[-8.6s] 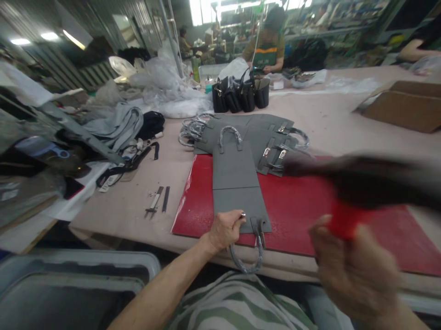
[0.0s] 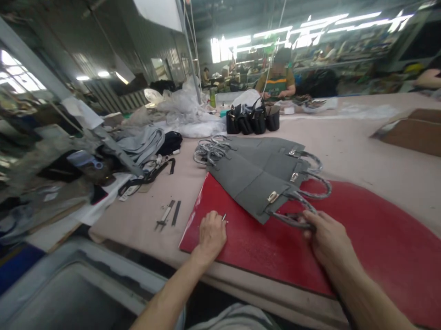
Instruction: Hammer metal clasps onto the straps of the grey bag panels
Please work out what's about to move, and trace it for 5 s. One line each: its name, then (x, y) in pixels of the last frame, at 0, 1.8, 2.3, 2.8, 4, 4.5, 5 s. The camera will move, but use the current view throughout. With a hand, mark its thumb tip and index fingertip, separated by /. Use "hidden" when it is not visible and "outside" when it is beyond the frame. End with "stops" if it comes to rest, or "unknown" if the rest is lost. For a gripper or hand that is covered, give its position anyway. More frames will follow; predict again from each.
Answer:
grey bag panel with handles: (247, 182) hidden hidden (256, 213) hidden hidden (258, 214)
thin metal hole punch: (224, 218) (220, 220) (213, 226) (213, 226) (213, 226) (216, 216) (178, 212)
long steel punch with pronged head: (165, 215) (165, 215) (165, 215) (168, 210) (164, 206) (164, 212) (164, 207)
left hand: (222, 221)/(222, 221) (223, 221)/(218, 220) (208, 215)/(205, 218) (168, 213)/(161, 217) (162, 214)/(161, 214) (213, 222)/(213, 220) (169, 208)/(165, 209)

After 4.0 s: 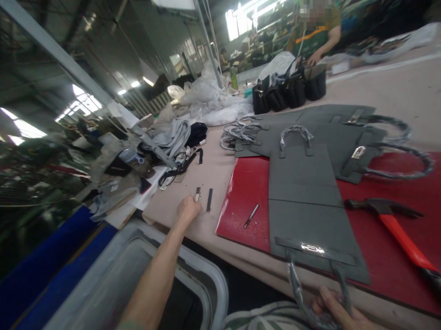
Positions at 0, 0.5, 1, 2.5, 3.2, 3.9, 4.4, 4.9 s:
thin metal hole punch: (251, 216) (251, 205) (211, 201) stops
long steel punch with pronged head: (197, 196) (197, 201) (197, 196) (261, 218) (262, 225) (260, 225) (256, 219) (253, 214)
left hand: (196, 203)/(195, 204) (248, 212)/(248, 209) (202, 197)/(198, 198) (271, 228)/(273, 223) (273, 234)/(274, 231) (269, 235)/(271, 231) (268, 227)/(267, 225) (265, 223)/(266, 219)

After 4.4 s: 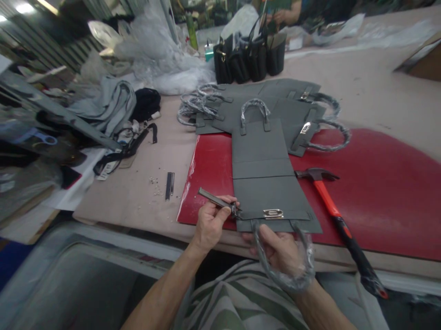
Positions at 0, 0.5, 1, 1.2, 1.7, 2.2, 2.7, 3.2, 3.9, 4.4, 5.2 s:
red and black claw hammer: (337, 218) (337, 218) (337, 218) (337, 218) (337, 218) (337, 218) (337, 218) (337, 218) (337, 218) (337, 218) (346, 223)
grey bag panel with handles: (264, 177) (263, 172) (263, 170) (263, 171) (257, 177) (257, 175) (257, 176) (256, 178) (257, 178) (258, 170) (257, 172)
long steel punch with pronged head: (218, 202) (214, 197) (217, 207) (218, 205) (220, 200) (218, 217) (213, 208) (212, 208) (213, 209) (229, 195) (242, 207)
left hand: (231, 206)/(230, 203) (228, 203)/(229, 199) (230, 215)/(231, 209) (229, 214)/(232, 208) (230, 209)/(232, 205) (230, 222)/(233, 218) (226, 215)/(228, 211) (223, 214)/(225, 211) (225, 217)/(227, 214) (234, 204)/(239, 200) (242, 212)/(247, 207)
right hand: (257, 224)/(252, 227) (246, 222)/(242, 217) (249, 225)/(243, 219) (248, 226)/(242, 219) (244, 229)/(239, 231) (244, 230)/(239, 234) (245, 230)/(241, 237) (244, 228)/(240, 235) (243, 232)/(239, 241) (246, 219)/(246, 220) (339, 223)/(346, 226)

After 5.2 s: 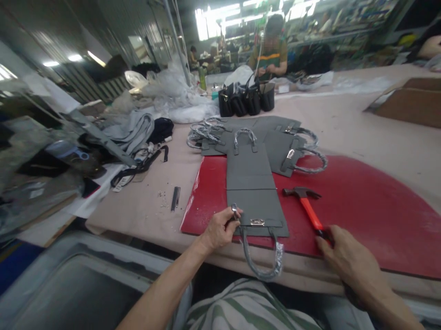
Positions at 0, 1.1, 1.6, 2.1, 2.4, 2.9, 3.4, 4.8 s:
red and black claw hammer: (319, 229) (294, 226) (321, 227) (338, 240) stops
long steel punch with pronged head: (236, 214) (236, 213) (239, 213) (234, 217) (220, 213) (249, 208) (244, 203) (251, 210)
left hand: (236, 221)/(241, 217) (236, 222)/(241, 217) (237, 222)/(242, 218) (237, 225)/(241, 220) (231, 218)/(231, 215) (261, 213)/(262, 212) (258, 210)/(259, 208) (261, 217)/(264, 215)
right hand: (320, 233)/(326, 236) (302, 237)/(313, 245) (313, 235)/(326, 249) (297, 225)/(297, 219) (278, 227)/(285, 223) (283, 230)/(285, 230) (277, 229)/(271, 220) (271, 230)/(266, 219)

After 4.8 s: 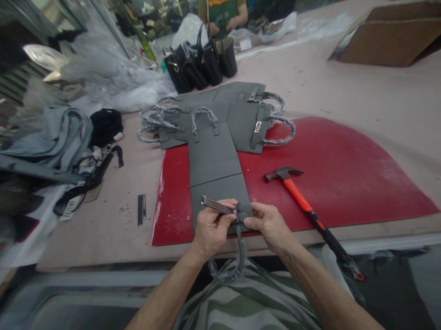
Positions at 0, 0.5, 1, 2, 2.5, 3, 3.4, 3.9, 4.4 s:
red and black claw hammer: (310, 213) (310, 213) (310, 213) (307, 211) (376, 205) (321, 249) (320, 207) stops
long steel punch with pronged head: (219, 207) (217, 203) (224, 211) (238, 211) (244, 210) (245, 210) (243, 213) (241, 212) (241, 215)
left hand: (231, 213)/(234, 209) (231, 211)/(234, 208) (235, 216)/(238, 213) (242, 219)/(245, 214) (244, 219)/(248, 218) (244, 219)/(249, 217) (245, 220)/(249, 216) stops
right hand: (243, 224)/(238, 211) (248, 225)/(249, 191) (247, 224)/(247, 194) (308, 210)/(308, 208) (340, 221)/(341, 236) (343, 261)/(355, 268) (315, 208)/(325, 221) (269, 207)/(265, 196) (267, 206)/(264, 197)

